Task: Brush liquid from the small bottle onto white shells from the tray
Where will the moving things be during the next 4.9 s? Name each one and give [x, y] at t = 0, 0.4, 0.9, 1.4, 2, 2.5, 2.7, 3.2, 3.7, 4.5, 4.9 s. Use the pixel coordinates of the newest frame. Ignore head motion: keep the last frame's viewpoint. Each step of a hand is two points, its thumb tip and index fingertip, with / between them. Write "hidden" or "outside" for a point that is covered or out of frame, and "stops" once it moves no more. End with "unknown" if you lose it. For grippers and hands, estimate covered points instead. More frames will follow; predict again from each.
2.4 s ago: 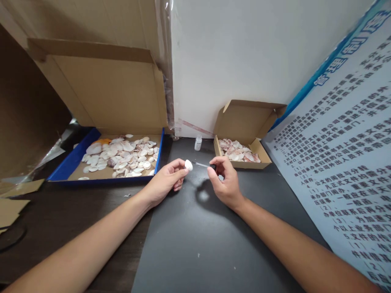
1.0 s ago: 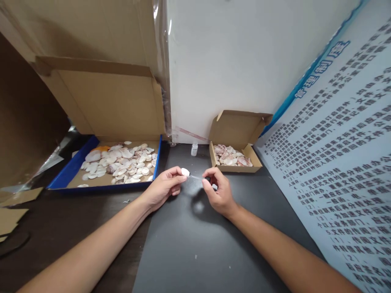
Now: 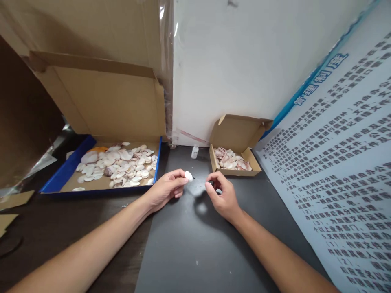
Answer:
right hand: [207, 185]/[207, 185] [207, 185]/[207, 185] [207, 185]/[208, 183] [206, 185]/[206, 182] [202, 192]/[201, 191] [207, 186]/[207, 188] [205, 188]/[204, 186] [205, 186]/[204, 188] [207, 186]/[205, 188] [206, 184]/[209, 181] [205, 191]/[209, 186]

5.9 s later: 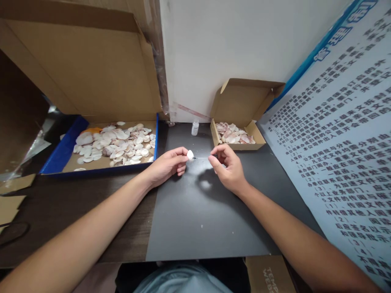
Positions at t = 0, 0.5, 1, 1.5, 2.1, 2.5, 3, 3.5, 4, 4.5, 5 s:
right hand: [208, 157]/[211, 156] [206, 160]/[210, 157] [207, 159]/[209, 160] [207, 165]/[205, 165] [209, 161]/[207, 163] stops

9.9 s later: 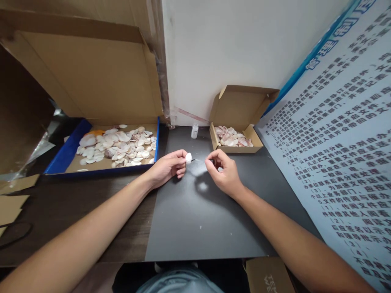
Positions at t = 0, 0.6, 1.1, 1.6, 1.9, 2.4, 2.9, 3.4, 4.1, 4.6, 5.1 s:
left hand: [188, 160]/[186, 161] [190, 162]/[188, 164] [191, 162]/[188, 164] [195, 164]/[189, 167] [195, 165]/[190, 168] [191, 164]/[188, 166] [189, 166]/[187, 166] [190, 166]/[188, 166] [193, 164]/[188, 165] stops

